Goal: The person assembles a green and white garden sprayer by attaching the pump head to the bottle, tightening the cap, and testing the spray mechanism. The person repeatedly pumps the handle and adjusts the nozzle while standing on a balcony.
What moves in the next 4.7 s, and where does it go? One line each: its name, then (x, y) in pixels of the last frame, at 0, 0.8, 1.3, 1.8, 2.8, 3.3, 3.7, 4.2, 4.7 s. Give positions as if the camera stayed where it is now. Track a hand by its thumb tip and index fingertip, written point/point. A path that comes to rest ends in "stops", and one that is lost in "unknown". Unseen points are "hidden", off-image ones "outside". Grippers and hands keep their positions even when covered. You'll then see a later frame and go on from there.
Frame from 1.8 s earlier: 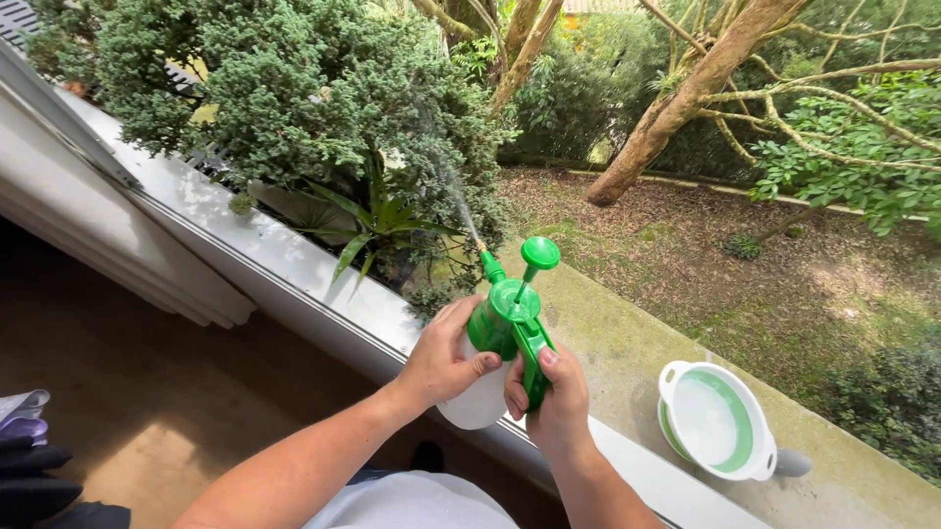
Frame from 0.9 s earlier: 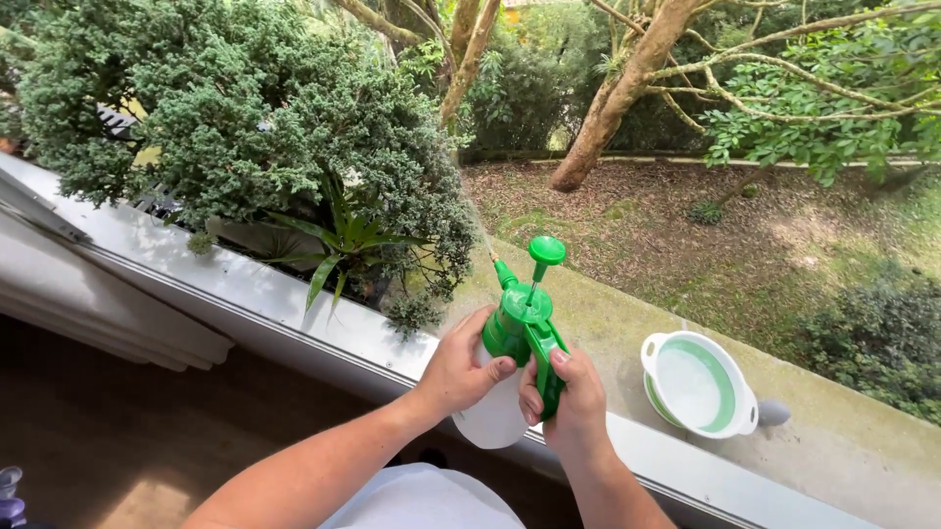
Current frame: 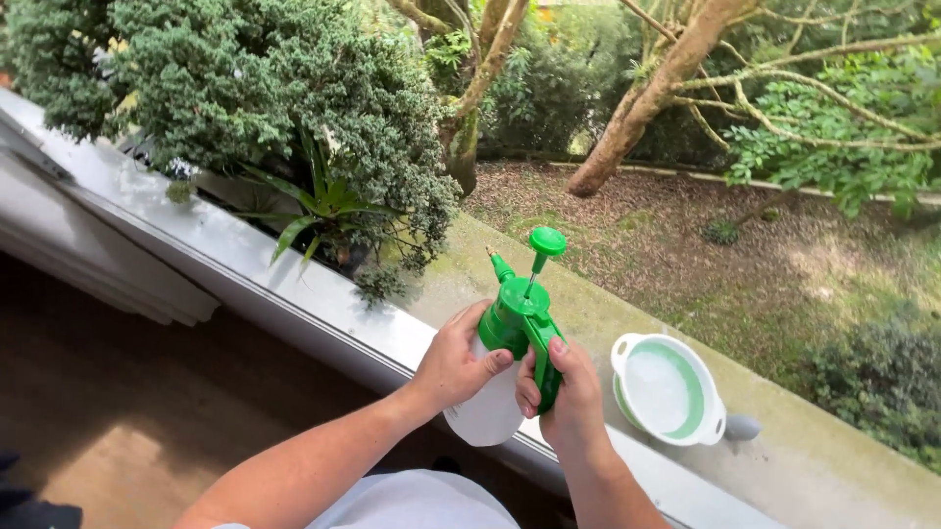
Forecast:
green and white garden sprayer: (509, 334) (518, 370) (529, 381) (549, 385) (537, 313) (519, 307) (520, 307) (529, 299) (532, 299)
left hand: (511, 356)/(507, 303) (531, 394)/(508, 342) (539, 404)/(519, 346) (558, 405)/(544, 360) (508, 265)/(528, 268) (500, 258)/(510, 260) (499, 260)/(505, 260) (514, 265)/(522, 263) (507, 242)/(513, 245)
right hand: (554, 340)/(532, 367) (559, 382)/(545, 399) (570, 393)/(555, 412) (583, 395)/(575, 417) (605, 325)/(557, 347) (571, 321)/(536, 341) (562, 319)/(538, 338) (558, 311)/(552, 330) (579, 312)/(558, 333)

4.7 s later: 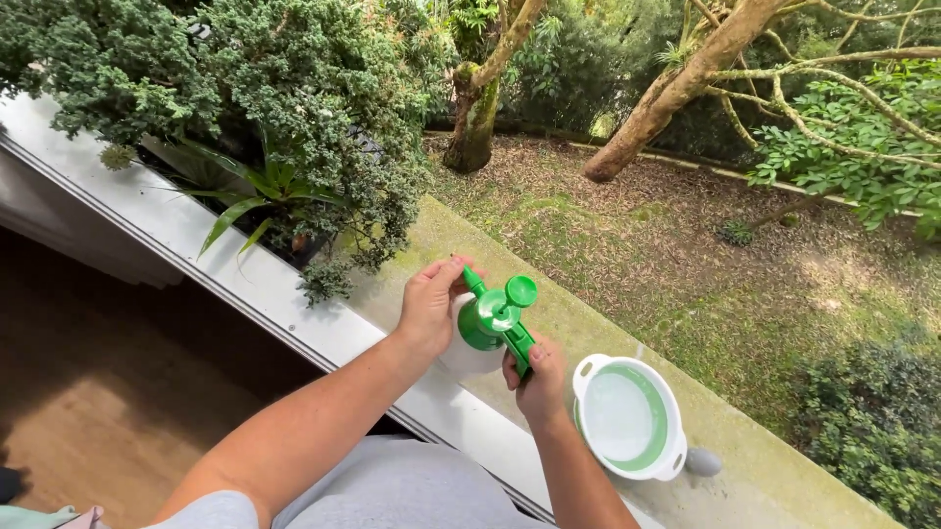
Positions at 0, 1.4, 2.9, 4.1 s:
green and white garden sprayer: (485, 323) (478, 324) (478, 322) (370, 306)
left hand: (465, 258)/(472, 260) (458, 250)/(459, 259) (461, 260)/(479, 279) (379, 364)/(388, 360)
right hand: (534, 345)/(512, 361) (528, 357)/(503, 365) (522, 347)/(502, 360) (407, 312)/(386, 328)

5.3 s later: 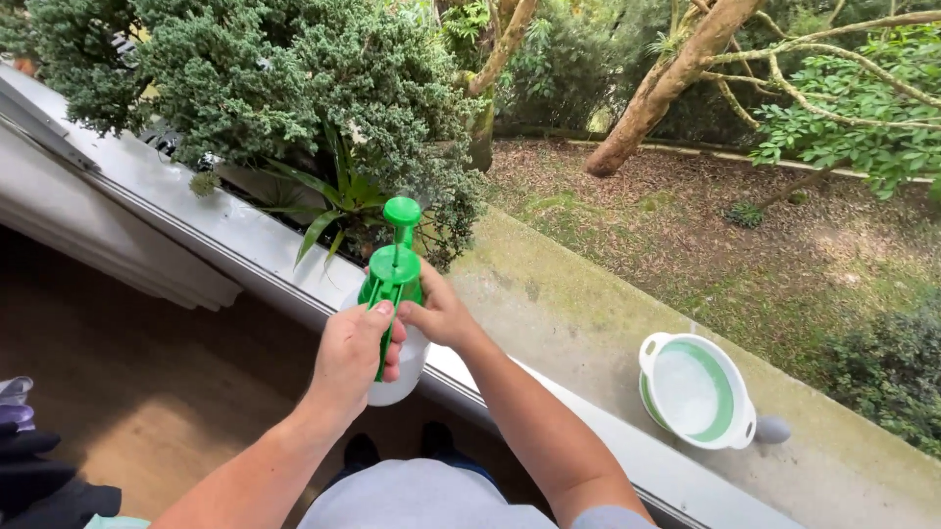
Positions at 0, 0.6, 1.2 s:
green and white garden sprayer: (391, 304) (382, 349) (365, 406)
left hand: (388, 299)/(400, 338) (385, 360)/(399, 392) (368, 403)/(380, 431)
right hand: (389, 309)/(383, 256) (392, 355)/(375, 311) (378, 395)/(366, 361)

